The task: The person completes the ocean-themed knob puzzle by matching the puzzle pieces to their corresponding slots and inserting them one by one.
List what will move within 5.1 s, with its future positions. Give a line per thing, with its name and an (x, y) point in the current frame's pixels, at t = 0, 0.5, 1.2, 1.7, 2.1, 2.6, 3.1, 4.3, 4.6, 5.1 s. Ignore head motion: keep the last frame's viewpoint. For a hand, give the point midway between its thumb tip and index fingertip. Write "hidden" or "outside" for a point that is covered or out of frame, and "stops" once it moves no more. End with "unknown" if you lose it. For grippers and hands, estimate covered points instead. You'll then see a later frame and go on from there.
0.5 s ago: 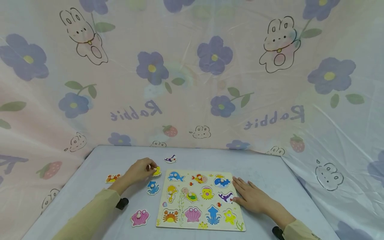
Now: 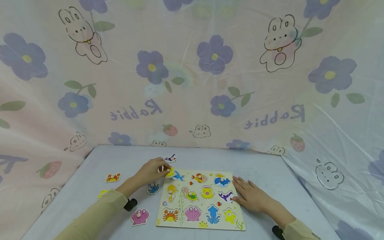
yellow octopus puzzle piece: (169, 173) (189, 182) (207, 192) stops
left hand: (171, 173) (190, 182) (208, 192) (210, 194) (211, 194) (210, 191) (195, 169) (174, 160) stops

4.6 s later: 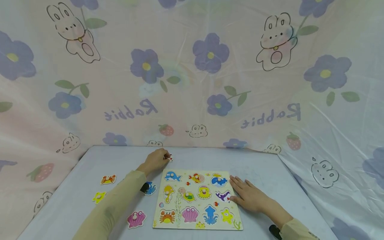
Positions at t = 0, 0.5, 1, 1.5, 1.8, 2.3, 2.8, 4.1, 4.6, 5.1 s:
purple whale puzzle piece: (168, 158) (168, 158) (177, 158) (198, 173) (211, 184) (225, 195) stops
left hand: (171, 161) (171, 160) (180, 162) (201, 177) (212, 188) (226, 196) (228, 199) (226, 192) (193, 177) (151, 171)

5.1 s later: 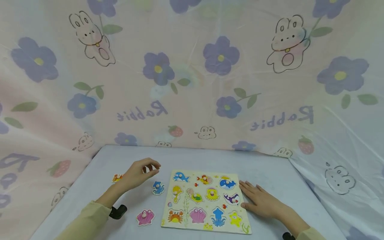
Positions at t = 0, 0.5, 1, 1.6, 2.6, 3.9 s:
orange crab puzzle piece: (117, 178) (117, 178) (120, 178) (121, 178) (127, 178) (175, 211)
left hand: (160, 171) (124, 172) (117, 179) (119, 179) (126, 179) (175, 209)

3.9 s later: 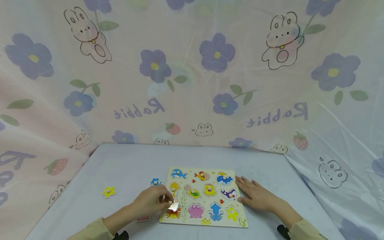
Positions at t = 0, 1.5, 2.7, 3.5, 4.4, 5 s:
pink shell puzzle piece: (143, 219) (143, 219) (143, 219) (144, 213) (148, 212) (167, 206)
left hand: (173, 205) (175, 215) (154, 210) (146, 215) (148, 213) (167, 206)

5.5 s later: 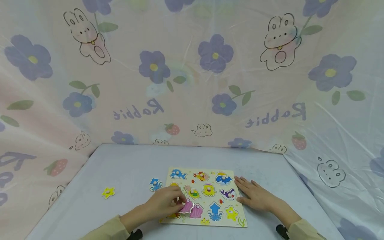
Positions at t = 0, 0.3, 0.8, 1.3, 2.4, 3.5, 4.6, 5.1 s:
pink shell puzzle piece: (185, 206) (192, 209) (195, 211) stops
blue squid puzzle piece: (155, 185) (155, 185) (155, 185) (155, 185) (155, 185) (156, 186) (157, 184) (166, 180)
left hand: (185, 207) (192, 211) (196, 211) (197, 213) (188, 195) (156, 186) (157, 183) (167, 180)

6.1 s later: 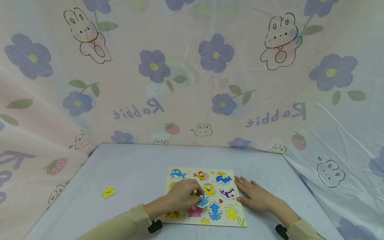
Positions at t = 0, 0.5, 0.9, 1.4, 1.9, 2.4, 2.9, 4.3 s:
blue squid puzzle piece: (203, 201) (214, 211) (215, 212) (215, 213) (216, 213) (216, 213) (217, 214) (215, 211)
left hand: (204, 199) (215, 208) (217, 212) (217, 213) (217, 213) (218, 211) (219, 215) (216, 210)

